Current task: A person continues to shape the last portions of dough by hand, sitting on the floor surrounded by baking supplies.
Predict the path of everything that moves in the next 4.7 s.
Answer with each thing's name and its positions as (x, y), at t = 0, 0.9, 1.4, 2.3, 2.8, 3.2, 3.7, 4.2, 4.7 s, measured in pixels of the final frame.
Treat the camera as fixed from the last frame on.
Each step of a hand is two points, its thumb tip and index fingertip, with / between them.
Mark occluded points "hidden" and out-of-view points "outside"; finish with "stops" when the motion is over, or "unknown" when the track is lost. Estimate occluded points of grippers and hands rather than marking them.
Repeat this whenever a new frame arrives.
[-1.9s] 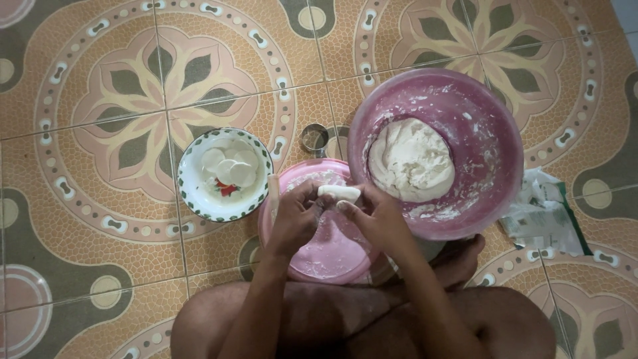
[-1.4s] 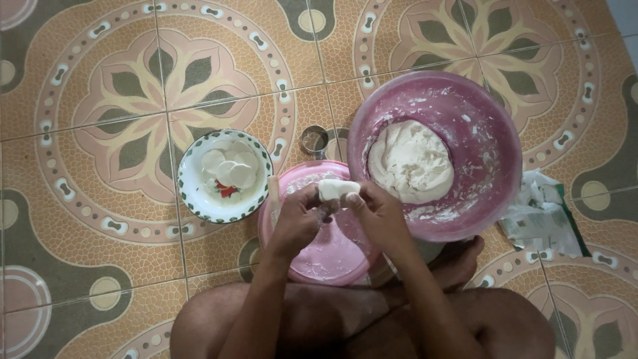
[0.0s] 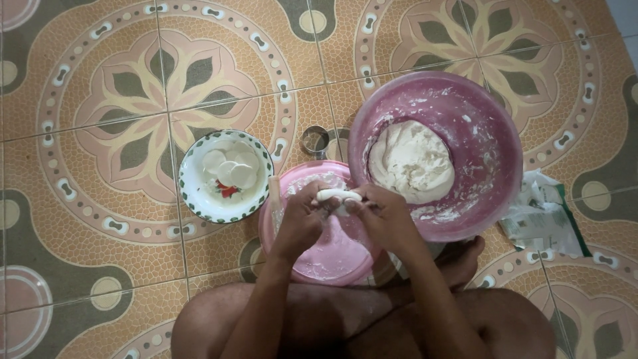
left hand: (340, 199)/(339, 196) (347, 207)/(341, 198) (355, 209)/(350, 204) (352, 209)/(347, 196) (343, 201)/(341, 201) (334, 195)/(335, 196) (327, 193)/(341, 187) (340, 201)/(342, 187) (350, 210)/(344, 191)
right hand: (350, 202)/(349, 200) (351, 199)/(350, 199) (359, 192)/(358, 192) (353, 196)/(355, 191) (354, 199)/(356, 195) (353, 194)/(348, 193) (343, 208)/(354, 179) (348, 202)/(346, 201) (349, 207)/(347, 198)

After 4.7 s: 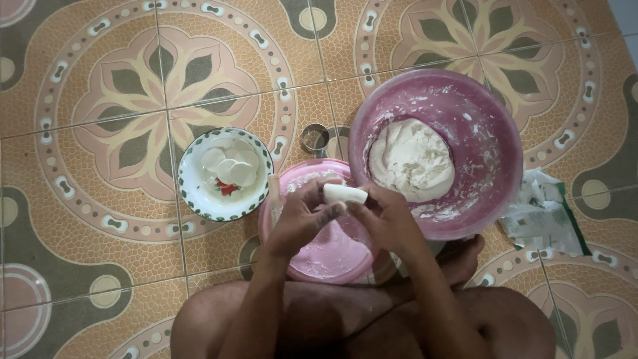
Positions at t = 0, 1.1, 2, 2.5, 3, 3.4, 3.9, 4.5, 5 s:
left hand: (351, 208)/(345, 189) (341, 200)/(339, 199) (331, 193)/(333, 199) (345, 202)/(343, 201) (332, 195)/(333, 191) (339, 197)/(338, 181) (328, 189)/(336, 184) (333, 192)/(335, 189) (339, 194)/(339, 191)

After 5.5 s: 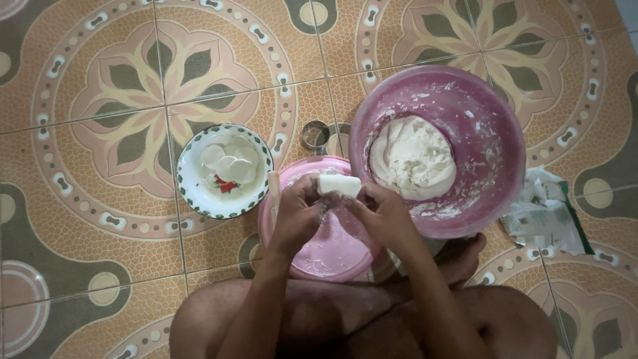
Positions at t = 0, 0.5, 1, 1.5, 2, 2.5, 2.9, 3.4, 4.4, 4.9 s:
small piece of white dough: (339, 185) (346, 185) (348, 189) (346, 191) (354, 192) (346, 192) (343, 193) (345, 192) (347, 199) (346, 194)
left hand: (341, 196)/(335, 187) (339, 190)/(343, 185) (345, 195)/(347, 190) (348, 199)/(348, 185) (345, 202)/(343, 192) (364, 211)/(358, 198) (355, 201)/(349, 198) (355, 201)/(351, 192) (334, 198)/(341, 182) (339, 190)/(335, 188)
right hand: (344, 204)/(354, 209) (350, 200)/(352, 200) (356, 193)/(357, 196) (353, 197)/(352, 195) (355, 195)/(357, 194) (362, 189)/(359, 187) (355, 192)/(355, 191) (355, 193)/(355, 192) (357, 203)/(351, 188) (346, 202)/(349, 176)

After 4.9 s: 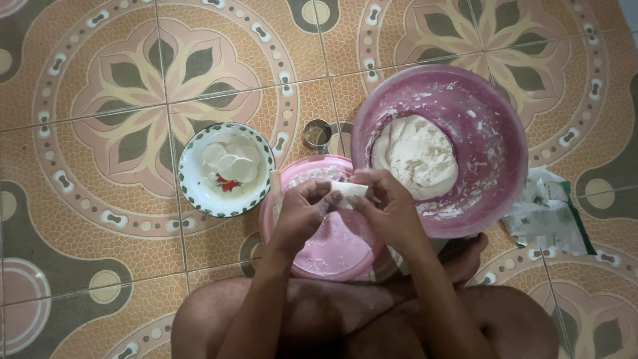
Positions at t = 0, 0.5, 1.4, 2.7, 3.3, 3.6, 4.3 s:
left hand: (341, 189)/(337, 188) (344, 194)/(342, 193) (341, 192)/(342, 194) (355, 205)/(354, 199) (347, 203)/(344, 202) (345, 197)/(342, 195) (351, 202)/(349, 192)
right hand: (348, 202)/(351, 176) (346, 206)/(347, 174) (358, 194)/(355, 192) (366, 187)/(361, 189) (346, 203)/(351, 188) (358, 193)/(359, 193) (359, 191)/(357, 195)

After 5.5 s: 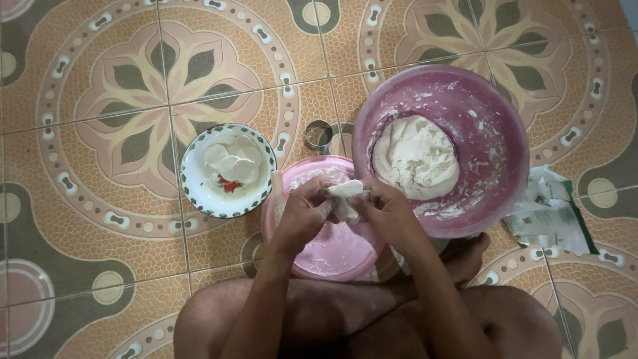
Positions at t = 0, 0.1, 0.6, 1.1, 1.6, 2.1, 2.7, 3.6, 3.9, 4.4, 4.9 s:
small piece of white dough: (345, 195) (346, 195) (343, 199) (348, 194) (350, 214) (349, 242) (351, 254) (352, 264) (346, 260) (341, 242) (348, 245)
left hand: (340, 196)/(342, 190) (341, 195)/(343, 188) (332, 194)/(341, 184) (343, 198)/(342, 181) (343, 208)/(341, 199) (343, 238)/(340, 233) (341, 261)/(345, 251) (350, 263)/(344, 261) (339, 257)/(340, 255) (339, 242)/(336, 237) (349, 251)/(346, 244)
right hand: (351, 202)/(361, 209) (352, 205)/(353, 193) (350, 207)/(348, 191) (352, 204)/(347, 189) (355, 212)/(350, 205) (356, 246)/(354, 242) (360, 258)/(362, 255) (355, 255)/(357, 251) (358, 262)/(359, 255) (350, 251)/(356, 255) (347, 247)/(352, 254)

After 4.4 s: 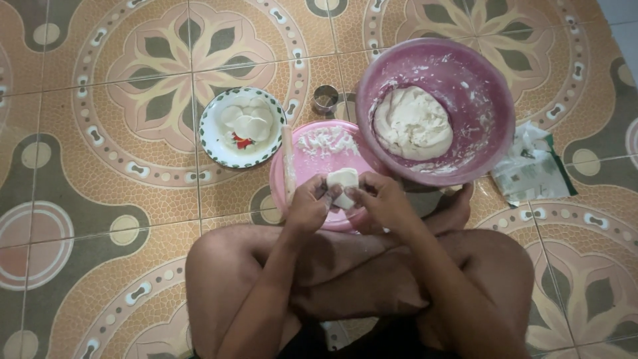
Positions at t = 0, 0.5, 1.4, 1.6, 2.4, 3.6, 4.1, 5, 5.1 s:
small piece of white dough: (343, 185) (349, 186) (342, 193) (342, 190) (343, 190) (346, 193) (345, 202) (347, 192) (351, 190)
left hand: (341, 186)/(339, 184) (351, 193)/(348, 188) (331, 184)/(339, 187) (333, 188)/(338, 190) (335, 191)/(328, 176) (349, 200)/(344, 198) (343, 195)/(342, 192) stops
right hand: (351, 191)/(357, 196) (349, 184)/(353, 192) (345, 196)/(340, 181) (343, 198)/(341, 176) (350, 192)/(351, 189) (348, 191)/(348, 189) (350, 189)/(354, 194) (350, 194)/(361, 200) (350, 192)/(359, 198)

